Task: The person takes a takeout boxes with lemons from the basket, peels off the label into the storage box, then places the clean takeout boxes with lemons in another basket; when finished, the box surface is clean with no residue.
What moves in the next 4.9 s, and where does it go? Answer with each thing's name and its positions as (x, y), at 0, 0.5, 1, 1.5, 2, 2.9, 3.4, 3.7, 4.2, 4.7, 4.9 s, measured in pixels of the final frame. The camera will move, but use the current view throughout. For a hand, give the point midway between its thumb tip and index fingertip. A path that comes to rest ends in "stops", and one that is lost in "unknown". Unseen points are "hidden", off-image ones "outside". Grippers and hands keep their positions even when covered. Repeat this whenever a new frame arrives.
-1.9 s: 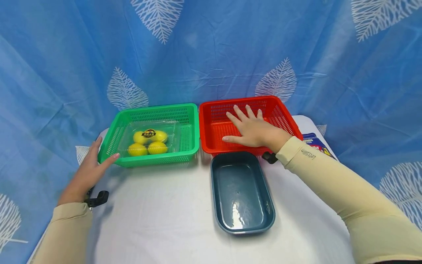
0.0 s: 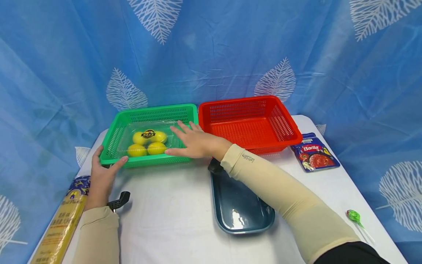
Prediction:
right hand: (169, 139) (160, 135) (164, 130) (166, 128) (167, 129) (167, 132) stops

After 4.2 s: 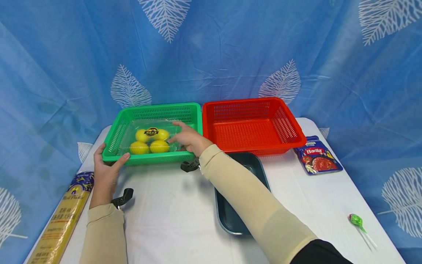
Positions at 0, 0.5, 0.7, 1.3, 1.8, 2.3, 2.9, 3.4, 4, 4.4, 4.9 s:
clear plastic takeout box with lemons: (150, 137) (150, 137) (150, 137) (150, 136) (149, 131) (149, 129) (148, 126) (147, 126) (145, 127) (146, 129) (145, 133)
black and gold label sticker: (151, 132) (151, 132) (151, 132) (150, 131) (150, 125) (151, 122) (150, 119) (148, 119) (147, 119) (148, 121) (147, 125)
right hand: (170, 131) (170, 131) (170, 131) (171, 130) (171, 126) (173, 124) (174, 122) (174, 120) (174, 120) (175, 123) (176, 127)

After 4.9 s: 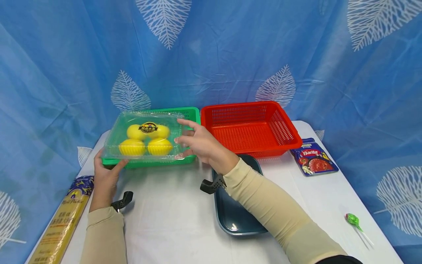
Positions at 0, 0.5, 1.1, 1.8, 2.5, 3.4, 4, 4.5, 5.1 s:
clear plastic takeout box with lemons: (146, 136) (146, 140) (146, 146) (147, 153) (150, 160) (151, 173) (156, 182) (160, 187) (164, 192)
black and gold label sticker: (148, 128) (149, 132) (148, 137) (151, 144) (154, 150) (153, 162) (157, 172) (160, 178) (164, 184)
right hand: (176, 129) (177, 133) (178, 138) (182, 144) (186, 150) (187, 161) (191, 170) (192, 175) (194, 181)

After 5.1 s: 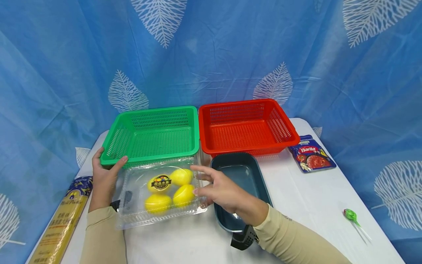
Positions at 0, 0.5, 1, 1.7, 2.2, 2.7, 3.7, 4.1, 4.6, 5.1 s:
left hand: (112, 153) (112, 153) (112, 153) (112, 153) (110, 154) (115, 170) (140, 191) (141, 189) unknown
right hand: (192, 180) (193, 182) (191, 186) (190, 190) (190, 190) (191, 190) (189, 190) (191, 187) (195, 174) (186, 174)

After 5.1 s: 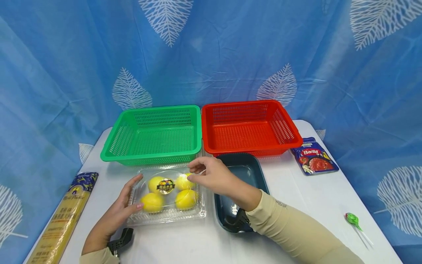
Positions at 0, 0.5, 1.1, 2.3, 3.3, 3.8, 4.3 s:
black and gold label sticker: (166, 186) (166, 186) (164, 186) (164, 187) (162, 193) (171, 192) (195, 181)
right hand: (189, 174) (174, 177) (168, 186) (168, 186) (165, 187) (175, 189) (200, 180)

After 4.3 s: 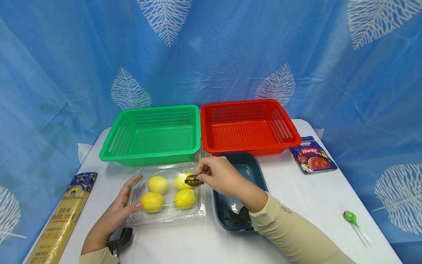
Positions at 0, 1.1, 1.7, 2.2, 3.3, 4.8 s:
black and gold label sticker: (194, 180) (232, 184) (237, 192) stops
right hand: (199, 179) (237, 179) (241, 185) (244, 184) (246, 155) (282, 142)

